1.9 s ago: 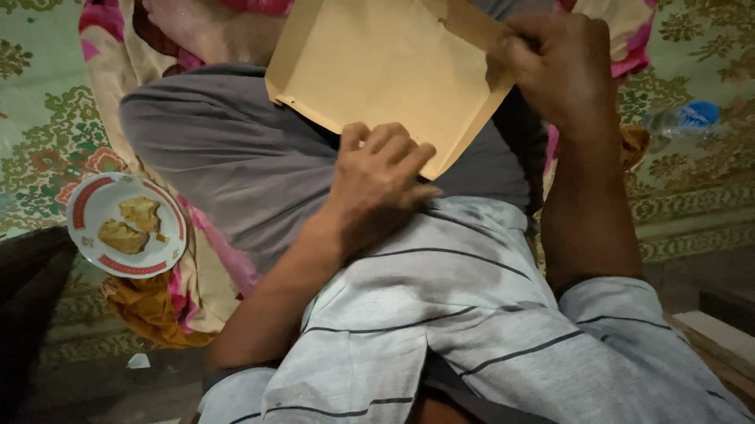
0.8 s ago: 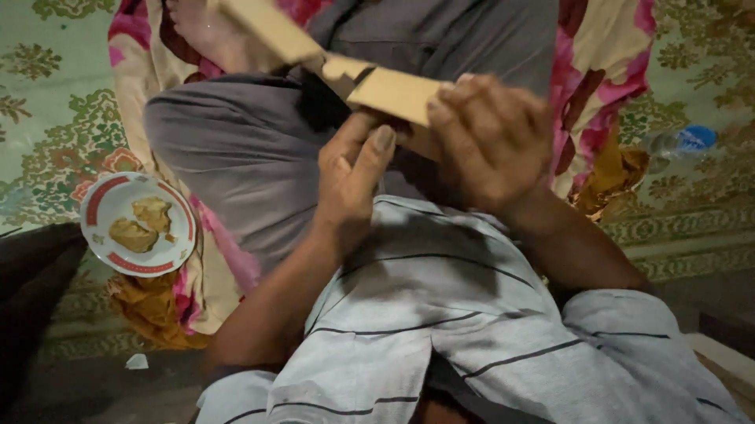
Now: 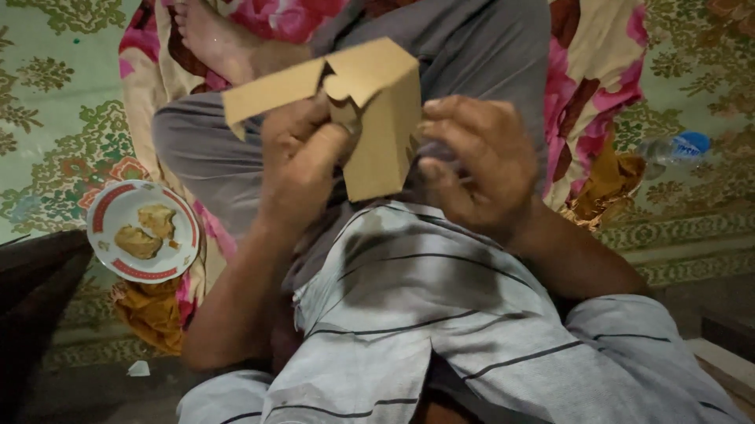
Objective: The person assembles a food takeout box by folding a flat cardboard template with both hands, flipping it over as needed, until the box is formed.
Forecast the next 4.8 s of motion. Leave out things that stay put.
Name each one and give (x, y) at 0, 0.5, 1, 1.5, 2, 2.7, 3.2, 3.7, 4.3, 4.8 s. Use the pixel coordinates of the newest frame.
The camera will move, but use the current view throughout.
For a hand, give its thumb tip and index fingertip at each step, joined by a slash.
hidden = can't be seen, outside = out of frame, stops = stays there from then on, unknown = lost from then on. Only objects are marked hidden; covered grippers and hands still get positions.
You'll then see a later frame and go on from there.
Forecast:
brown cardboard takeout box: (360, 104) (379, 117) (380, 123) (384, 107) (379, 115) (374, 121) (370, 113) (387, 131) (388, 173) (407, 158)
left hand: (348, 123)/(349, 141) (392, 153)/(367, 175) (393, 149)/(405, 132) (362, 111)/(374, 147) (388, 143)/(392, 127) (387, 137)/(391, 123) (375, 132)/(390, 132) (416, 195)/(407, 196) (406, 220)/(405, 217) (387, 196)/(391, 203)
right hand: (426, 157)/(432, 128) (408, 144)/(407, 131) (427, 128)/(419, 118) (420, 129)/(425, 123) (419, 134)/(417, 121) (429, 140)/(421, 126) (413, 125)/(412, 117) (402, 130)/(370, 106) (346, 130)/(294, 122) (412, 36)/(417, 44)

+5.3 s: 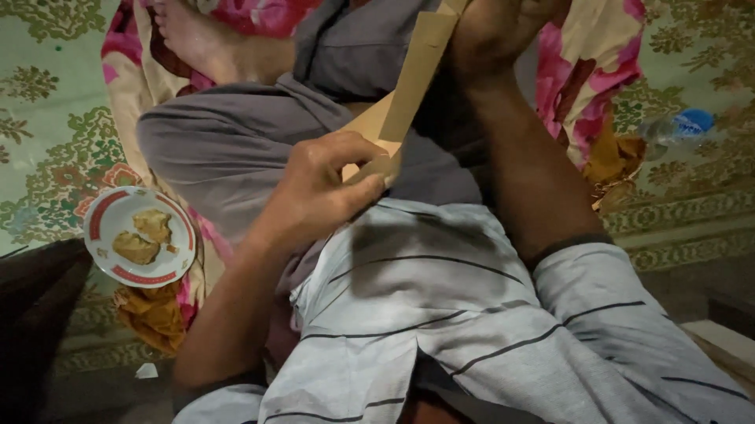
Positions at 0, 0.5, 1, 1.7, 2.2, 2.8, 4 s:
brown cardboard takeout box: (399, 112) (368, 100) (339, 109) (325, 118) (323, 125) (326, 123) (339, 121)
left hand: (389, 180)/(394, 162) (370, 146)/(372, 153) (362, 138)/(366, 147) (352, 144)/(357, 149) (352, 141)/(351, 159) (355, 161)/(350, 156) (356, 155)/(360, 146)

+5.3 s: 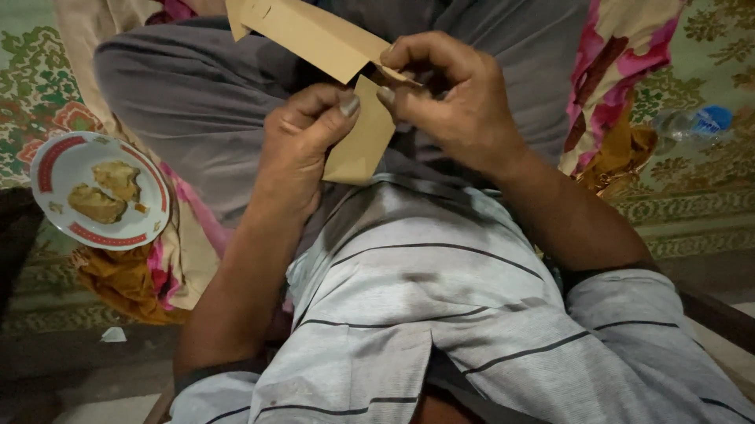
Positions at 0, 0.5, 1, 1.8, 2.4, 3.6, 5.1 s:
brown cardboard takeout box: (352, 65) (345, 76) (346, 74) (349, 75) (352, 78) (354, 75) (366, 74)
left hand: (356, 104)/(358, 107) (367, 113)/(361, 108) (361, 107)/(355, 106) (363, 103)/(356, 108) (361, 101)/(356, 106) (366, 101)/(362, 99) (374, 113)/(377, 117)
right hand: (382, 92)/(388, 63) (389, 107)/(385, 67) (390, 93)/(387, 93) (388, 120)/(384, 109) (387, 119)/(394, 104) (396, 116)/(395, 108) (402, 116)/(406, 102)

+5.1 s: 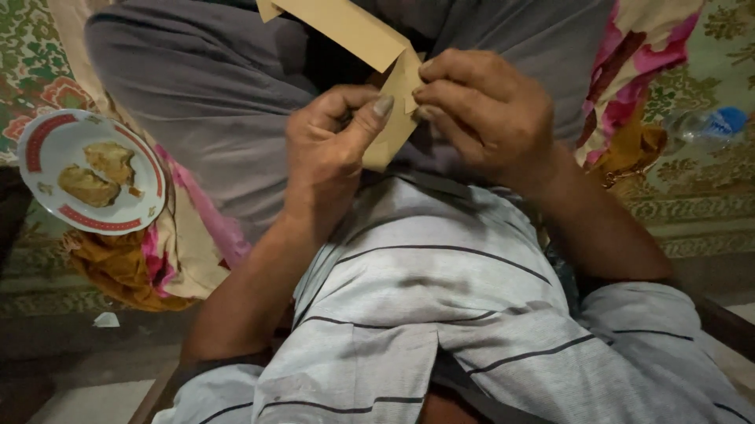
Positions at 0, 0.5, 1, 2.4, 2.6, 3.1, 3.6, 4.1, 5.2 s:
brown cardboard takeout box: (380, 61) (373, 64) (358, 68) (354, 96) (359, 106) (361, 117) (398, 62) (446, 34) (393, 48)
left hand: (387, 103)/(389, 107) (387, 111)/(386, 108) (404, 127)/(408, 113) (315, 164)/(309, 129) (303, 152)/(300, 120) (270, 142)/(273, 113) (254, 123)/(267, 102) (297, 65)/(275, 26) (349, 130)/(326, 76)
right hand: (417, 108)/(422, 93) (418, 96)/(425, 71) (417, 110)/(415, 103) (527, 8)/(435, 46) (522, 18)/(438, 58) (526, 35)/(449, 90) (537, 87)/(500, 65) (490, 45)/(488, 92) (414, 105)/(390, 76)

